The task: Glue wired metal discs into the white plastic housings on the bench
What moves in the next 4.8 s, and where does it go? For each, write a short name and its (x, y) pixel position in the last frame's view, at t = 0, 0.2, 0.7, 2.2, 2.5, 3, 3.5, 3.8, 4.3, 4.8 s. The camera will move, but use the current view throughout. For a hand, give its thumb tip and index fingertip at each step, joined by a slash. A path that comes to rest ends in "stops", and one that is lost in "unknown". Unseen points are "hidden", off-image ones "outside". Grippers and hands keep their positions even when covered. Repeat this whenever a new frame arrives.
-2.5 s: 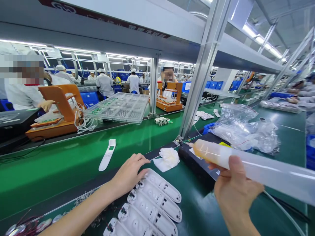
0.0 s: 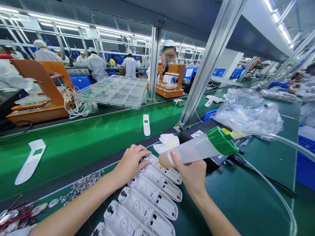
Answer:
translucent glue syringe with green cap: (197, 149) (198, 149) (223, 157) (198, 160) (199, 159) (197, 159) (214, 167) (198, 172) (194, 170) (196, 170)
left hand: (147, 159)/(153, 154) (148, 159)/(153, 154) (142, 170)/(150, 160) (141, 173)/(149, 165) (141, 173)/(149, 164) (141, 174)/(149, 165) (135, 182)/(145, 171) (136, 187)/(146, 175) stops
right hand: (172, 151)/(174, 156) (172, 151)/(174, 158) (194, 154)/(192, 160) (170, 162)/(173, 163) (172, 161)/(174, 164) (171, 162)/(174, 166) (184, 166)/(184, 171) (166, 174)/(170, 171) (164, 174)/(167, 174) (165, 174)/(170, 169)

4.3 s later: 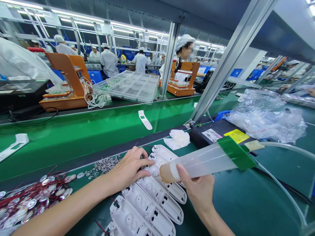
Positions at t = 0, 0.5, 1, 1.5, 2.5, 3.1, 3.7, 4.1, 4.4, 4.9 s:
translucent glue syringe with green cap: (207, 161) (208, 162) (211, 161) (210, 165) (206, 176) (210, 176) (207, 178) (209, 176) (232, 183) (212, 201)
left hand: (147, 172)/(156, 164) (148, 173)/(156, 164) (147, 172)/(156, 164) (145, 173)/(155, 162) (138, 184)/(149, 175) (138, 184)/(149, 175) (138, 184)/(149, 175) (137, 183)/(149, 174) (136, 185)/(148, 172) (128, 198)/(140, 185)

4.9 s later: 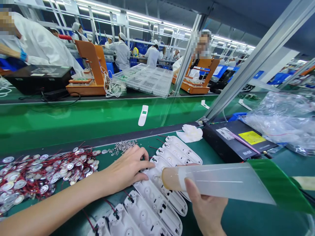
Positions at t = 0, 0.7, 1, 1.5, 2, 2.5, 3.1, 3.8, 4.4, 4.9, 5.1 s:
translucent glue syringe with green cap: (230, 182) (223, 178) (226, 176) (227, 179) (231, 177) (249, 193) (229, 199) (228, 195) (229, 198) (231, 198) (230, 194)
left hand: (144, 176)/(155, 167) (146, 175)/(156, 167) (145, 175)/(156, 167) (145, 174)/(156, 167) (145, 175)/(156, 167) (142, 182)/(155, 172) (139, 187)/(150, 179) stops
right hand: (185, 175)/(188, 168) (182, 174)/(187, 168) (185, 172)/(188, 168) (183, 173)/(187, 167) (187, 171)/(191, 168) (215, 180)/(214, 173) (179, 188)/(185, 180) (179, 191)/(184, 180) (177, 188)/(182, 177) (182, 188)/(187, 179) (182, 187)/(186, 179)

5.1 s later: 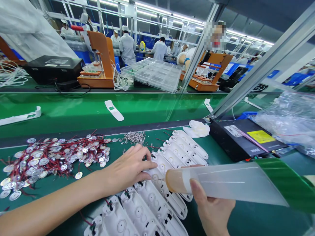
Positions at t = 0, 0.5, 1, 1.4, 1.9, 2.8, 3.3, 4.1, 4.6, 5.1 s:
translucent glue syringe with green cap: (239, 182) (262, 186) (256, 215) (240, 214) (240, 213) (245, 214) (248, 214) (236, 222) (227, 228) (236, 231)
row of white plastic housings: (158, 192) (160, 191) (163, 182) (165, 178) stops
left hand: (147, 174)/(158, 167) outside/(145, 216) (138, 198)/(149, 179) (147, 186)/(159, 178) (146, 185)/(158, 179) (145, 186)/(158, 178) (145, 185)/(157, 178) (134, 200)/(149, 189) stops
right hand: (192, 173)/(194, 169) (259, 176)/(252, 171) (224, 203)/(217, 189) (196, 197)/(199, 189) (195, 197)/(196, 190) (200, 196)/(204, 190) (200, 200)/(203, 192) unknown

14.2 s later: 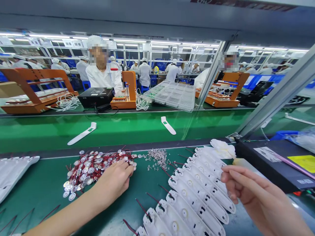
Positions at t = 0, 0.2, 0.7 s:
left hand: (123, 175)/(130, 177) (115, 178)/(122, 179) (116, 182)/(118, 186)
right hand: (232, 174)/(222, 170) (217, 171)/(209, 172) (128, 195)/(123, 182)

